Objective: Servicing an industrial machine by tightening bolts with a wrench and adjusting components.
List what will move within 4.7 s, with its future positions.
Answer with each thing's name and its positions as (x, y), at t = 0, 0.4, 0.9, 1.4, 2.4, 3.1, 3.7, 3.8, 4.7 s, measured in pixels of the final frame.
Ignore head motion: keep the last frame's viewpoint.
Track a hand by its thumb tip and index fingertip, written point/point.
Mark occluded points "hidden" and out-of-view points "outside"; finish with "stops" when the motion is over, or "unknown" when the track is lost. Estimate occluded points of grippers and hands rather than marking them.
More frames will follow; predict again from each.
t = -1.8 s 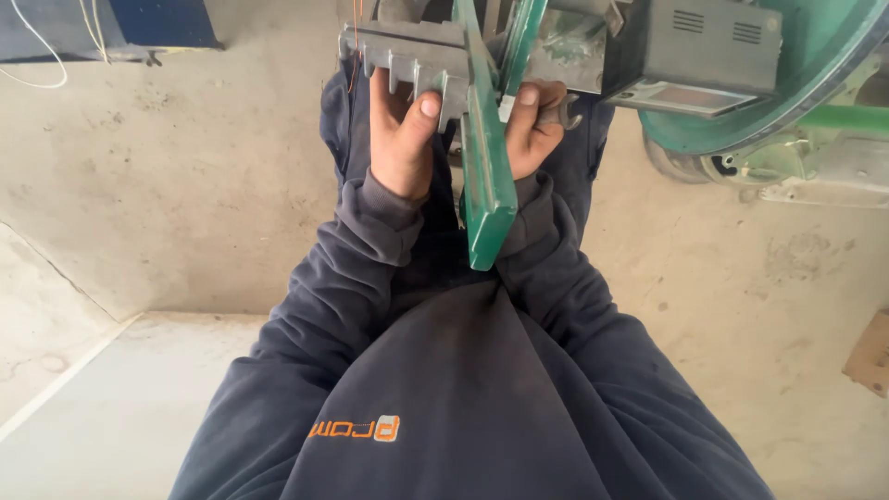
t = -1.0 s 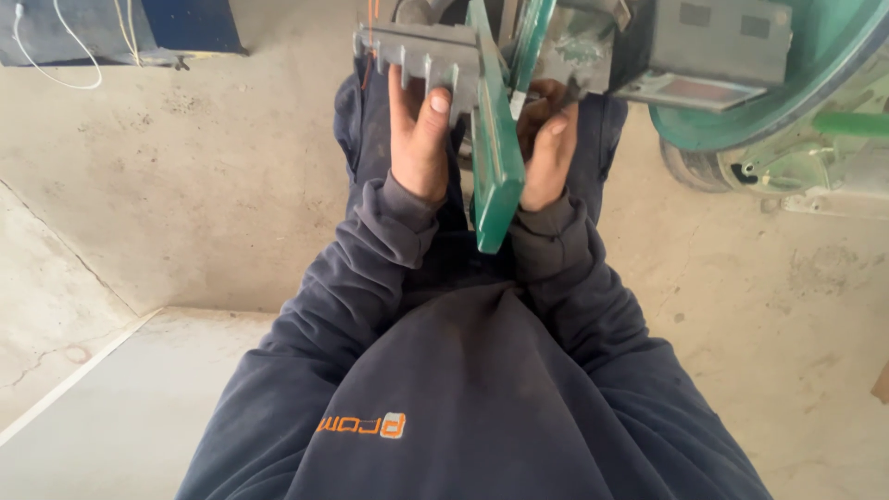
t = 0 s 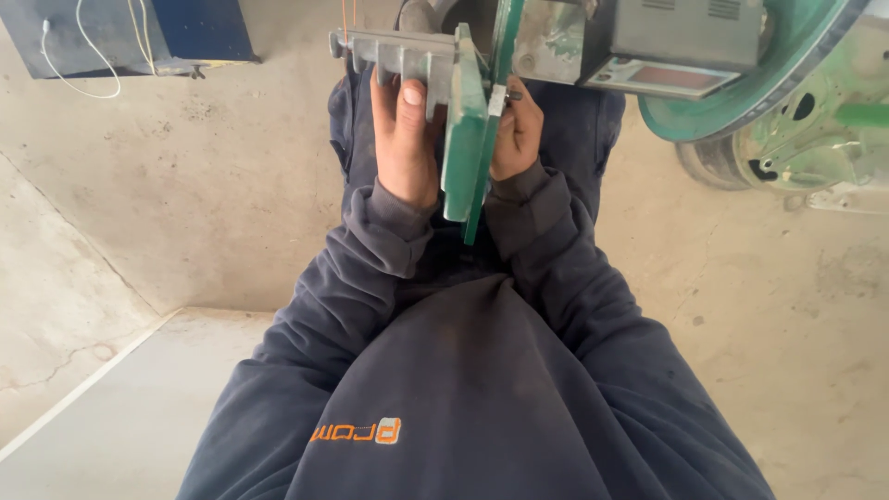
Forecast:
steel combination wrench: (511, 96) (511, 165) (510, 253) (521, 246) (545, 233) (539, 223) (554, 156) (561, 161) (504, 186)
green slotted winding arm with gray stepped form: (458, 78) (475, 89) (476, 89) (473, 94) (481, 105) (484, 99) (483, 97) (480, 97) (458, 88)
left hand: (405, 93)/(403, 49) (425, 102)/(404, 51) (427, 103)/(408, 51) (424, 147)/(413, 89) (487, 190)/(470, 134) (487, 186)/(466, 133) (486, 186)/(465, 133) (484, 186)/(465, 134) (402, 133)/(425, 90)
right hand: (507, 115)/(479, 91) (491, 153)/(489, 120) (494, 185)/(498, 159) (482, 191)/(478, 154) (551, 190)/(537, 167) (504, 186)/(510, 154) (528, 140)/(526, 125) (532, 148)/(532, 140) (484, 208)/(489, 199)

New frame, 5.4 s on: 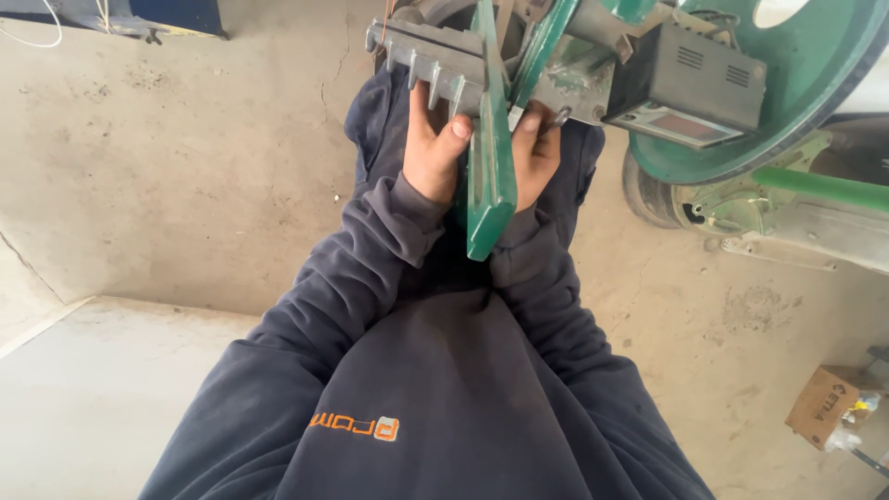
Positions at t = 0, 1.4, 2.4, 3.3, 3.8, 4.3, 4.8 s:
steel combination wrench: (551, 118) (549, 127) (548, 108) (547, 252) (536, 186) (500, 170) (502, 159)
green slotted winding arm with gray stepped form: (486, 94) (483, 100) (479, 91) (463, 95) (470, 93) (472, 95) (480, 95)
left hand: (462, 126)/(442, 57) (464, 129)/(439, 58) (463, 127)/(440, 58) (444, 129)/(425, 57) (450, 122)/(434, 57) (454, 115)/(438, 62) (461, 119)/(447, 63)
right hand: (530, 111)/(511, 97) (523, 114)/(514, 105) (556, 125)/(538, 114) (580, 258)/(573, 252) (536, 213)/(520, 217) (505, 196)/(481, 195) (504, 193)/(479, 192)

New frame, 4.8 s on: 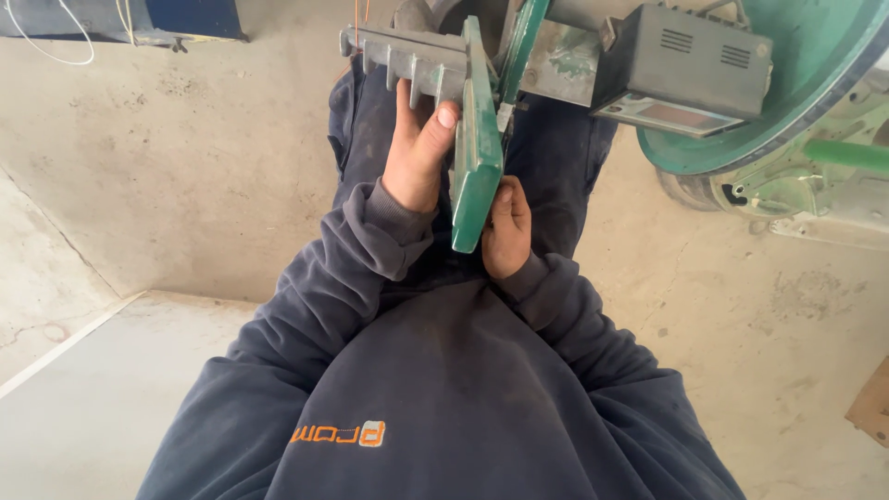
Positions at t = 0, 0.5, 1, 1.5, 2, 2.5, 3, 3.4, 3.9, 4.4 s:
steel combination wrench: (504, 150) (502, 193) (504, 184) (501, 186) (498, 174) (491, 167) (495, 141) (490, 150) (495, 169) (509, 167)
left hand: (447, 113)/(437, 55) (445, 115)/(436, 57) (453, 114)/(440, 58) (443, 111)/(434, 50) (428, 134)/(416, 74) (473, 165)/(484, 138) (477, 168)/(483, 148) (480, 166)/(482, 139) (487, 180)/(481, 140) (476, 160)/(476, 123)
right hand: (507, 186)/(482, 185) (517, 195)/(487, 209) (510, 197)/(482, 210) (513, 182)/(486, 209) (518, 168)/(490, 198) (491, 187)/(479, 205) (485, 166)/(474, 172) (482, 166)/(474, 171) (492, 183)/(475, 200) (495, 189)/(482, 200)

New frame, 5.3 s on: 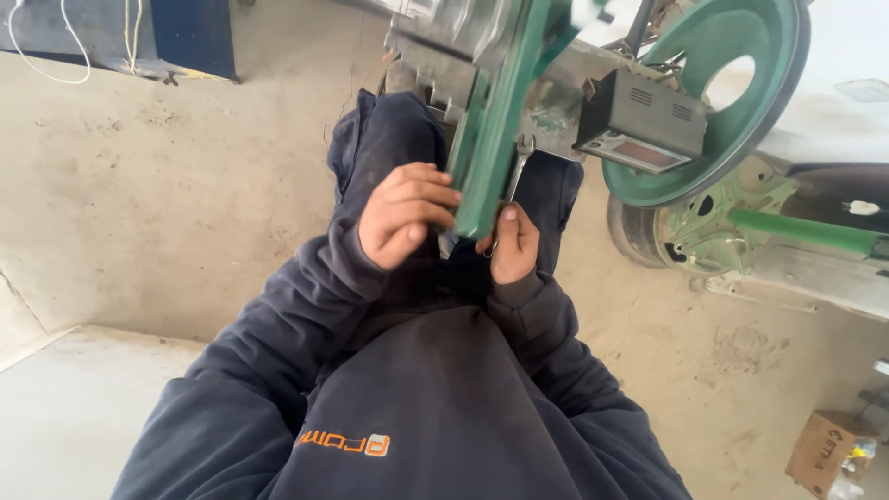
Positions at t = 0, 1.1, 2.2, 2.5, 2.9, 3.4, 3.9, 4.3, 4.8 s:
steel combination wrench: (513, 187) (459, 170) hidden hidden (472, 184) hidden hidden hidden hidden
green slotted winding arm with gray stepped form: (497, 56) (487, 71) (493, 37) (498, 35) (496, 60) stops
left hand: (421, 240)/(450, 215) (463, 197)/(438, 126) (466, 160)/(465, 128) (473, 157)/(469, 138) (470, 166)/(471, 143) (462, 172)/(461, 129) (462, 171)/(466, 125) stops
right hand: (513, 209)/(485, 215) (498, 169)/(479, 167) (500, 129)/(504, 118) (504, 136)/(505, 133) (498, 189)/(485, 168) (501, 209)/(494, 180) (501, 219)/(486, 186) (514, 215)/(490, 182) (509, 161)/(501, 147)

